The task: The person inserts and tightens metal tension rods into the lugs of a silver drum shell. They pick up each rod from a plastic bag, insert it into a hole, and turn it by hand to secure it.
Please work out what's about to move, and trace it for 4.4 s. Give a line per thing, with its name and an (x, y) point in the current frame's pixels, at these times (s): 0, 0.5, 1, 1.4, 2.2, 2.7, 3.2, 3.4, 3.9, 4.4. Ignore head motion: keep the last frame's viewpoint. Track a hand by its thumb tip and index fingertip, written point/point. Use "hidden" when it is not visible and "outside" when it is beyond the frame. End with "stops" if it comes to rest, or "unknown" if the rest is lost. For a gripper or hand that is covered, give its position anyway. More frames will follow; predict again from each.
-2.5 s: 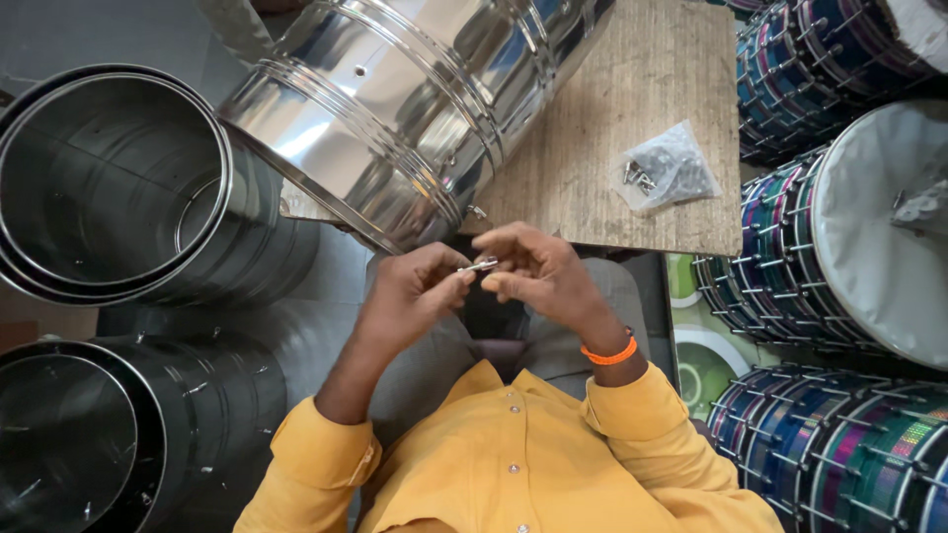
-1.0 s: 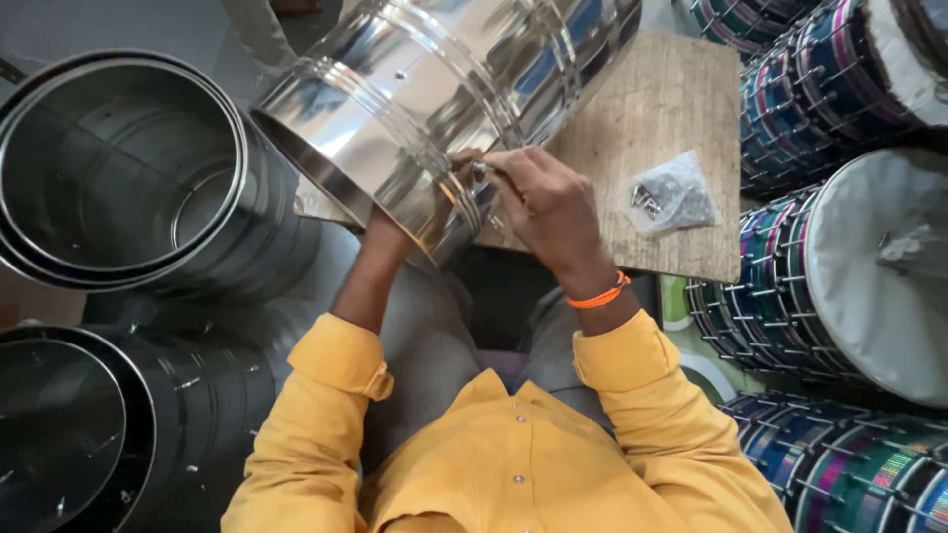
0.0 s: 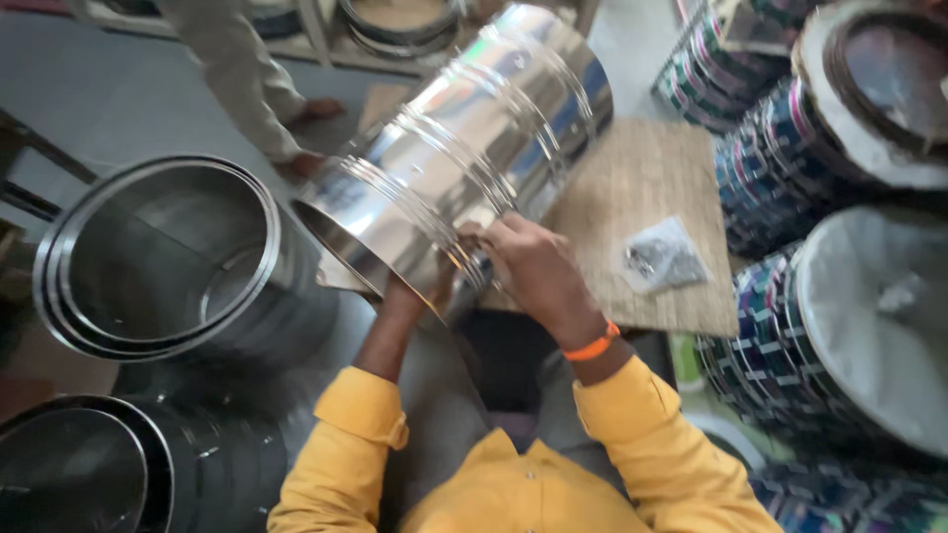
silver drum shell: (459, 160) (472, 161) (436, 207) (430, 218) stops
left hand: (451, 256)/(463, 239) (467, 253)/(477, 230) (464, 257)/(467, 243) (464, 249)/(472, 231) (467, 240)/(476, 233) (466, 243)/(471, 230) (464, 248)/(477, 236) (460, 250)/(471, 234) (454, 259)/(476, 233) (442, 259)/(436, 237)

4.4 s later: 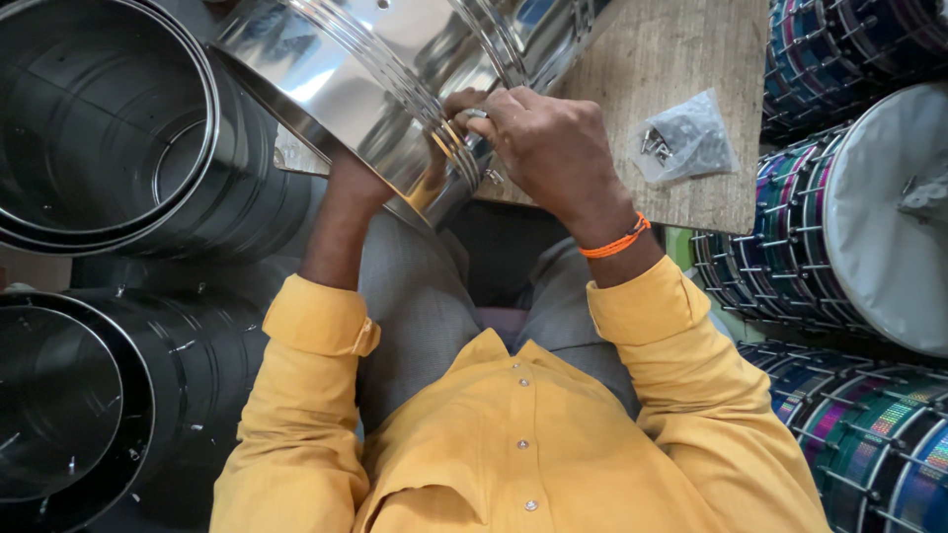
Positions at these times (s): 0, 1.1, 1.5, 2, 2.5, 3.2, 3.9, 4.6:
metal tension rod: (474, 114) (467, 119) (467, 116) (467, 118) (466, 116) (468, 119) (448, 124) (442, 123)
left hand: (427, 140)/(420, 111) (437, 136)/(448, 109) (444, 132)/(457, 113) (433, 131)/(428, 104) (431, 132)/(435, 106) (443, 121)/(466, 107) (433, 128)/(459, 105) (447, 115)/(468, 102)
right hand: (467, 124)/(460, 101) (461, 130)/(456, 111) (461, 128)/(465, 113) (463, 127)/(464, 110) (461, 127)/(482, 119) (463, 129)/(487, 124) (474, 126)/(464, 113) (464, 126)/(459, 113)

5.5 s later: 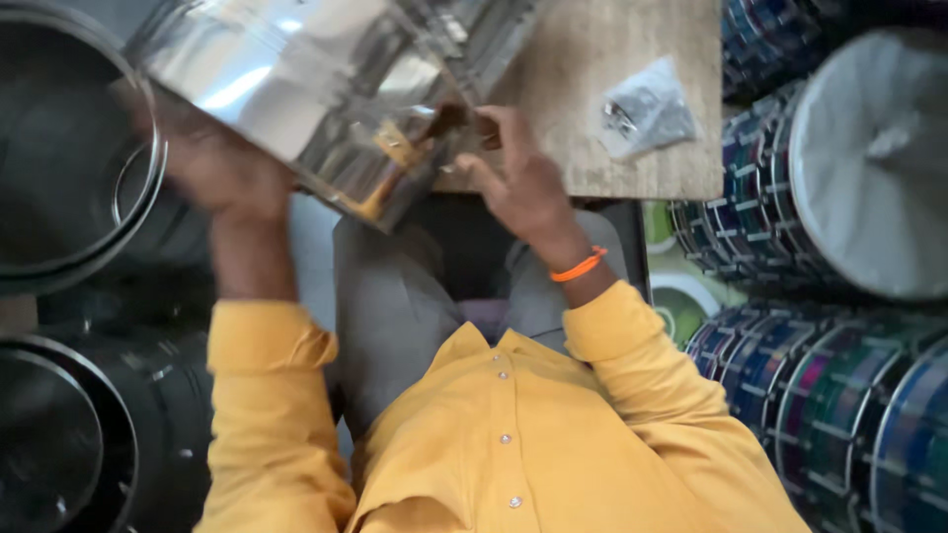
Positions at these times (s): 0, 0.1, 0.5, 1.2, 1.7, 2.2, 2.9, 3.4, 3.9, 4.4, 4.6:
silver drum shell: (341, 81) (326, 75) (375, 39) (392, 59) (409, 57) (373, 71) (387, 72) stops
metal tension rod: (467, 146) (472, 148) (487, 158) stops
metal tension rod: hidden hidden hidden hidden (629, 117) (539, 121) (465, 209) (473, 202) (460, 209) (533, 115) (503, 97)
left hand: (158, 114)/(223, 57) (120, 127)/(192, 57) (438, 157)/(430, 124) (445, 217)/(434, 166) (436, 199)/(417, 206) (406, 163)/(413, 182) (460, 223)/(455, 195) (460, 215)/(454, 197) (456, 218)/(451, 205) (378, 195)/(382, 191) (377, 170)/(380, 153)
right hand: (458, 162)/(483, 111) (449, 176)/(484, 110) (486, 167)/(492, 114) (629, 117)/(625, 108) (673, 63)/(679, 54) (557, 131)/(554, 110) (487, 200)/(478, 192) (485, 210)/(478, 188) (478, 209)/(470, 195) (550, 122)/(544, 106) (528, 102)/(521, 82)

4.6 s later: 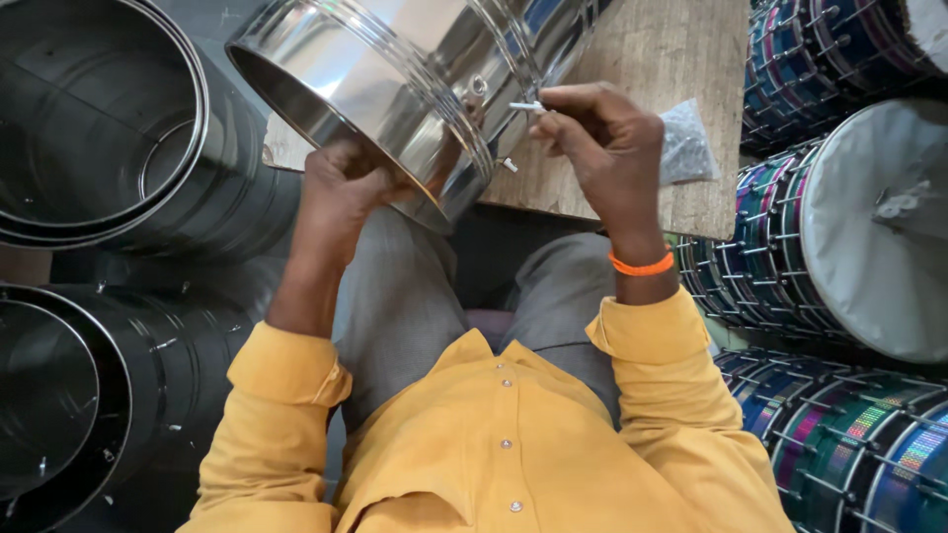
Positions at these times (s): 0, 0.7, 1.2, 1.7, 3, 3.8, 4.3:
silver drum shell: (418, 81) (416, 77) (427, 45) (429, 44) (386, 104) stops
metal tension rod: (526, 107) (482, 91) (475, 116) (473, 120) (483, 105) stops
left hand: (397, 167)/(401, 152) (418, 110)/(427, 94) (451, 121)/(457, 95) (467, 120)/(475, 100) (467, 126)/(476, 95) (470, 109)/(473, 85) (468, 111)/(474, 84)
right hand: (552, 112)/(546, 93) (498, 93)/(498, 75) (474, 102)/(472, 91) (477, 106)/(477, 99) (480, 104)/(486, 95) (473, 102)/(478, 89) (474, 106)/(477, 94)

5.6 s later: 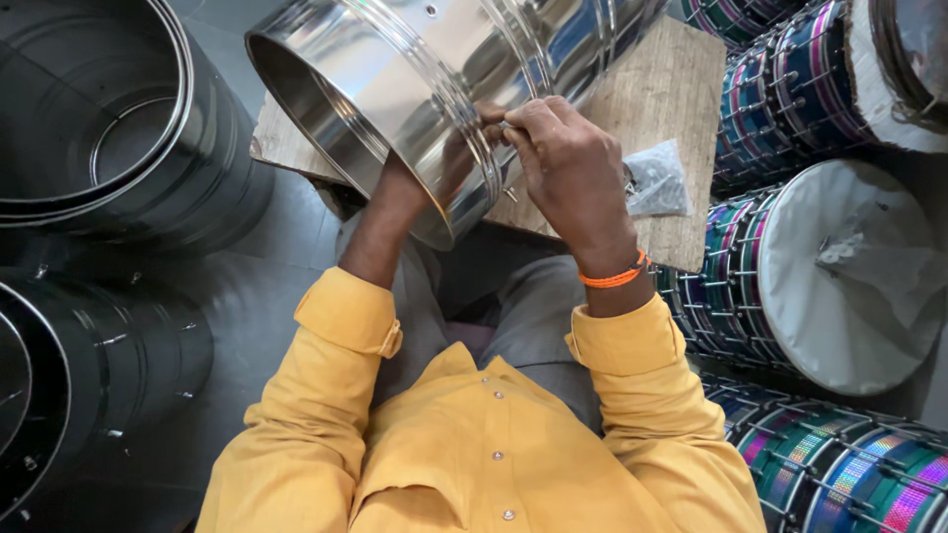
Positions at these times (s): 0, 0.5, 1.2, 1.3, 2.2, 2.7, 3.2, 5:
silver drum shell: (452, 89) (449, 86) (455, 89) (460, 91) (467, 80) (501, 47) (526, 31) (556, 80)
metal tension rod: (505, 126) (503, 127) (507, 131) (509, 133) (517, 133) (529, 163) (541, 189) (541, 189)
left hand: (496, 132)/(502, 117) (498, 131)/(505, 121) (493, 126)/(504, 97) (489, 124)/(505, 115) (451, 112)/(474, 113) (444, 72)/(426, 25) (496, 134)/(477, 109) (522, 229)/(516, 203)
right hand: (507, 130)/(513, 121) (505, 131)/(511, 120) (515, 124)/(517, 93) (516, 126)/(513, 107) (523, 143)/(540, 139) (512, 170)/(581, 113) (668, 163)/(661, 151) unknown

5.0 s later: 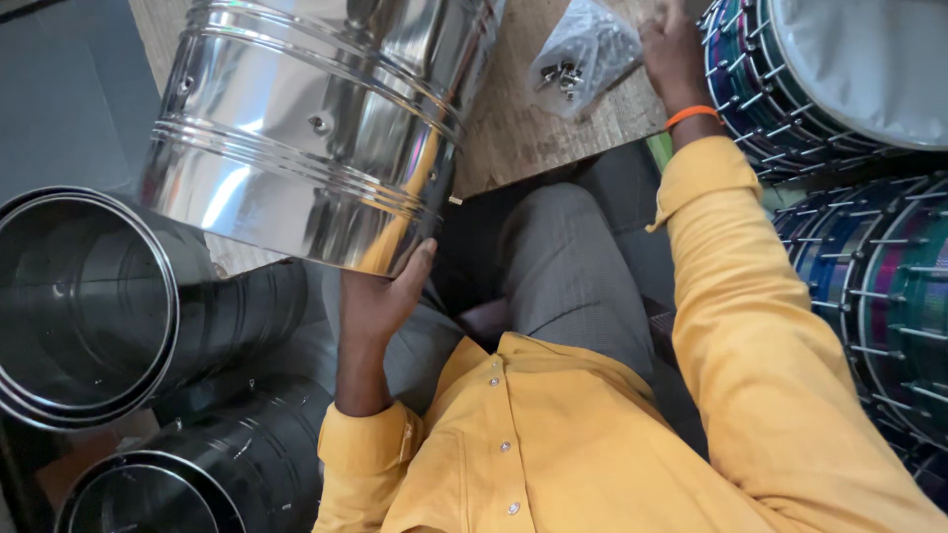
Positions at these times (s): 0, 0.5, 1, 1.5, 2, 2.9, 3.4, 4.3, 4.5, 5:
silver drum shell: (323, 121) (298, 116) (260, 116) (287, 123) (295, 135) (313, 92) stops
metal tension rod: hidden hidden (527, 120) hidden hidden (505, 127) (486, 175) (454, 253) (464, 272) (443, 290)
left hand: (428, 245)/(411, 222) (405, 240)/(392, 219) (366, 201)/(355, 185) (416, 220)/(407, 203) (389, 243)/(382, 230) (451, 284)/(443, 244) (471, 242)/(461, 221) (459, 260)/(450, 245) (466, 282)/(453, 270) (443, 301)/(436, 291)

